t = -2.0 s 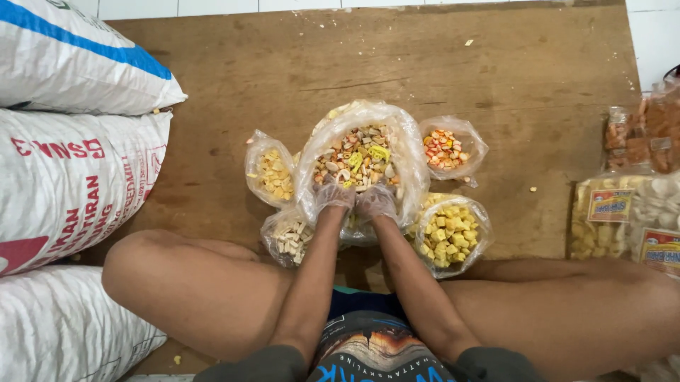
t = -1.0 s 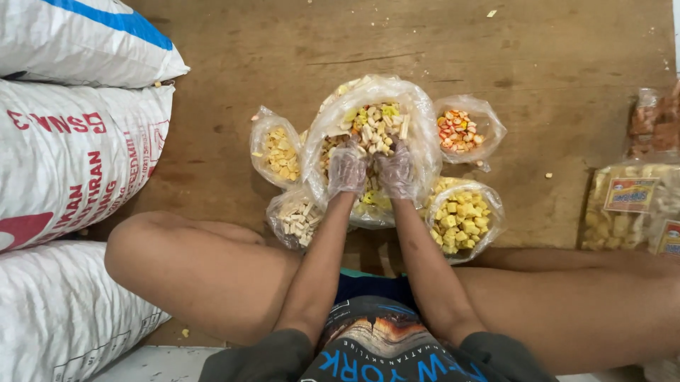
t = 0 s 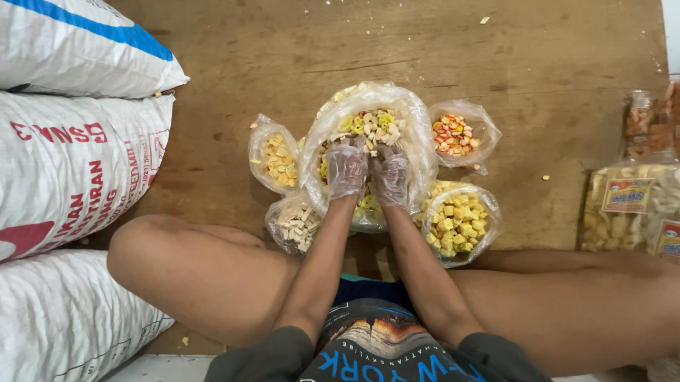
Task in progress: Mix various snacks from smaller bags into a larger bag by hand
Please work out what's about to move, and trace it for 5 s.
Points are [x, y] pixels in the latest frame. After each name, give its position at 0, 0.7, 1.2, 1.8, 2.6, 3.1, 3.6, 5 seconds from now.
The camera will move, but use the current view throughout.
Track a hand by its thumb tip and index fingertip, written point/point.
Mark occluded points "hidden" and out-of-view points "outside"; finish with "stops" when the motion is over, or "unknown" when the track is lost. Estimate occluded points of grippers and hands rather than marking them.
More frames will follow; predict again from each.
pile of mixed snack pieces: [367, 138] [365, 141] [363, 143] [363, 145] [364, 151] [364, 151] [364, 151] [365, 146]
left hand: [366, 155]/[359, 142] [356, 158]/[352, 157] [380, 148]/[366, 144] [375, 142]/[371, 136] [320, 174]/[317, 173] [281, 208]/[279, 216] [349, 180]/[342, 177] [361, 166]/[358, 166]
right hand: [370, 156]/[372, 148] [371, 156]/[377, 158] [379, 154]/[381, 153] [386, 154]/[384, 146] [335, 163]/[340, 154] [303, 216]/[298, 201] [361, 167]/[357, 161] [377, 167]/[381, 156]

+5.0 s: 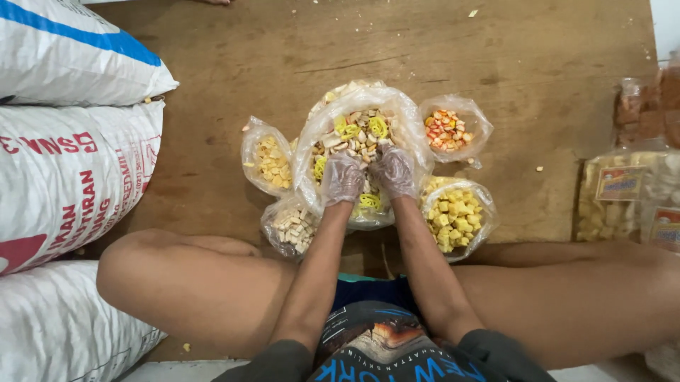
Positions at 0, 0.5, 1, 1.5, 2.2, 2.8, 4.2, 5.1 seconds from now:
left hand: [353, 164]/[350, 163] [357, 171]/[356, 171] [364, 166]/[356, 168] [289, 213]/[287, 215] [343, 162]/[337, 153] [355, 168]/[333, 149] [352, 163]/[339, 151] [355, 160]/[348, 154]
right hand: [368, 164]/[372, 153] [359, 168]/[361, 157] [356, 172]/[354, 161] [302, 215]/[299, 206] [351, 162]/[356, 145] [356, 177]/[374, 160] [365, 149]/[382, 148] [383, 155]/[384, 150]

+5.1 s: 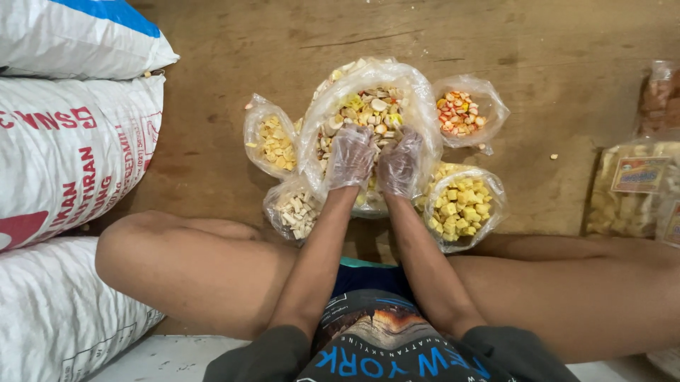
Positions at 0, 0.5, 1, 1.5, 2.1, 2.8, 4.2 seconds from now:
left hand: [361, 144]/[354, 138] [371, 146]/[368, 142] [372, 133]/[363, 140] [374, 143]/[373, 142] [374, 145]/[374, 142] [378, 148]/[367, 141] [314, 158]/[312, 156]
right hand: [391, 140]/[392, 134] [396, 134]/[399, 131] [393, 137]/[397, 137] [391, 136]/[396, 138] [390, 130]/[396, 130] [385, 133]/[391, 130] [350, 164]/[351, 151]

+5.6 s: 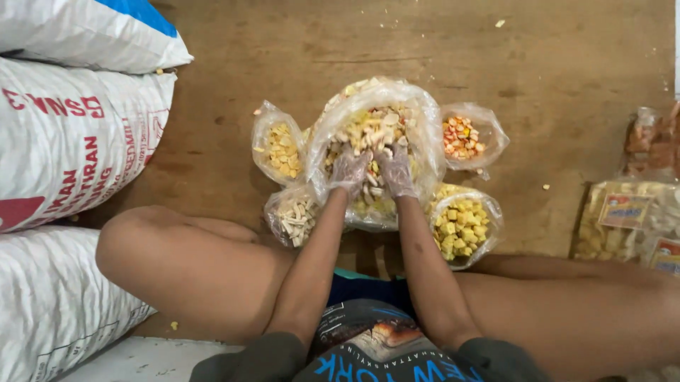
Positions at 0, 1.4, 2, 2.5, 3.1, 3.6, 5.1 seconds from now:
left hand: [374, 156]/[355, 149] [363, 151]/[360, 144] [367, 158]/[364, 151] [369, 163]/[365, 152] [372, 150]/[371, 141] [364, 139]/[362, 137] [297, 188]/[297, 192]
right hand: [374, 153]/[386, 145] [379, 147]/[384, 144] [386, 142]/[391, 135] [384, 143]/[390, 143] [373, 145]/[377, 137] [381, 151]/[381, 131] [308, 205]/[306, 179]

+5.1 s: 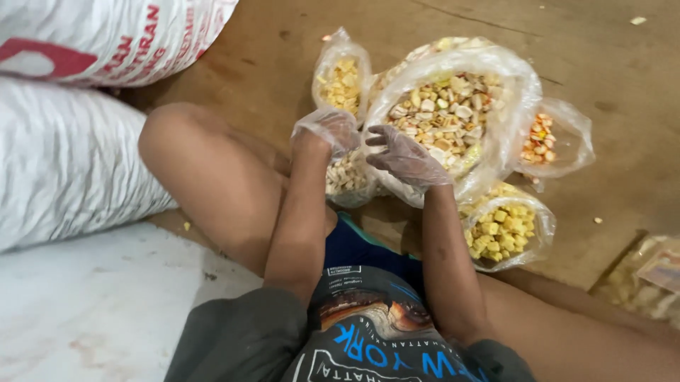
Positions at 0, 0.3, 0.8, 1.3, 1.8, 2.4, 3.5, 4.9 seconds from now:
pile of mixed snack pieces: [444, 117] [444, 117] [448, 103] [447, 109] [445, 109] [447, 117] [451, 107] [449, 101]
left hand: [356, 139]/[353, 142] [403, 125]/[398, 123] [402, 107]/[399, 111] [396, 122]/[398, 125] [409, 138]/[411, 136] [342, 142]/[337, 144] [453, 123]/[448, 123] [443, 127]/[442, 127]
right hand: [364, 160]/[369, 132] [427, 133]/[429, 117] [424, 117]/[431, 112] [431, 123]/[437, 119] [430, 124]/[435, 118] [363, 165]/[364, 152] [473, 126]/[475, 126] [467, 114]/[479, 109]

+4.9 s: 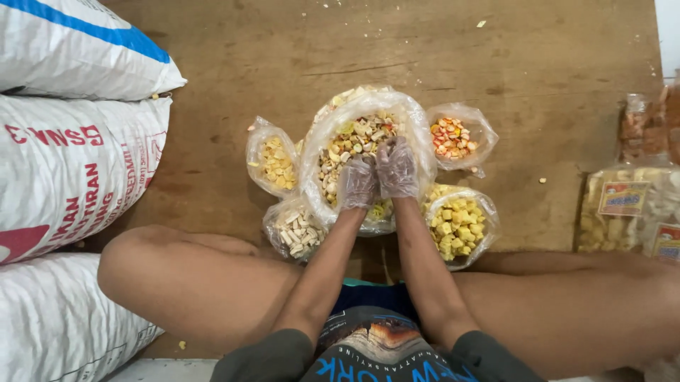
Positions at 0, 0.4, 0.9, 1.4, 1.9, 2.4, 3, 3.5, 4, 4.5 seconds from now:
left hand: [369, 164]/[369, 164] [366, 169]/[367, 164] [366, 172]/[365, 172] [324, 183]/[323, 184] [270, 219]/[275, 224] [345, 172]/[343, 159] [350, 168]/[338, 149] [344, 156]/[338, 154] [348, 157]/[346, 157] [347, 158]/[349, 158]
right hand: [381, 147]/[389, 140] [374, 142]/[380, 134] [370, 145]/[375, 143] [348, 178]/[346, 179] [303, 235]/[293, 208] [356, 181]/[361, 173] [370, 166]/[369, 159] [383, 156]/[381, 149] [370, 151]/[373, 142] [373, 151]/[375, 144]

